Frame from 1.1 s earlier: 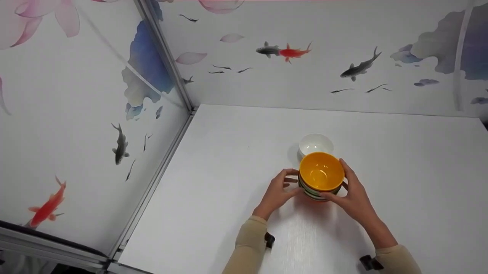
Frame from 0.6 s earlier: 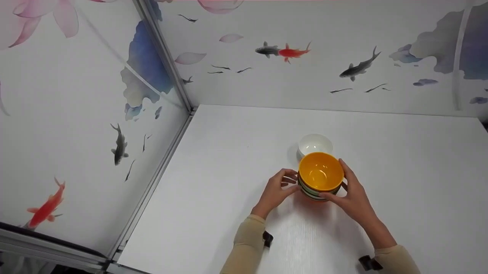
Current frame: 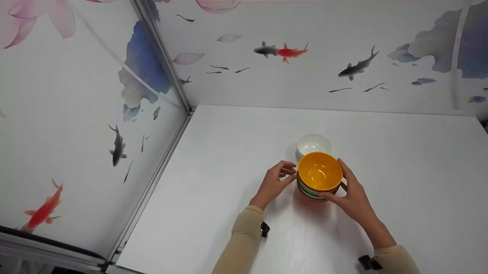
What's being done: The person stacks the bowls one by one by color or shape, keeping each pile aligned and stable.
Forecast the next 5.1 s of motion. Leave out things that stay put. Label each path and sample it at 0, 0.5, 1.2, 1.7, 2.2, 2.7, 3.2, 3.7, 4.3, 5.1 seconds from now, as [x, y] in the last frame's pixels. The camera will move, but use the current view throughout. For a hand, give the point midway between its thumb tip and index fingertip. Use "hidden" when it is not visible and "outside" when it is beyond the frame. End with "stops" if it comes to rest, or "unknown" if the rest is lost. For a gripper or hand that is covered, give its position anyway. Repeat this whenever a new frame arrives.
white ceramic bowl: [314, 145] [314, 145] [314, 145] [314, 145] [314, 145] [314, 145] [314, 145] [315, 145] [311, 146] [301, 148]
left hand: [300, 171] [298, 163] [300, 160] [302, 154] [303, 148] [306, 148] [309, 147] [310, 148] [308, 149] [299, 150]

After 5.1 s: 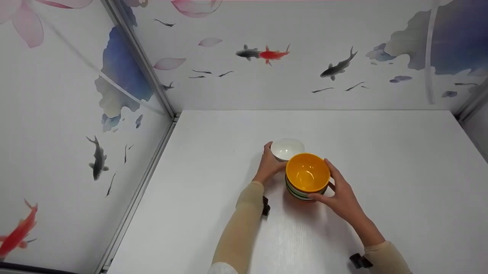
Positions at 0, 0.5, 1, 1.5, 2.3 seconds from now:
white ceramic bowl: [287, 150] [277, 140] [278, 136] [286, 139] [307, 165]
left hand: [286, 151] [277, 143] [277, 139] [283, 142] [301, 165]

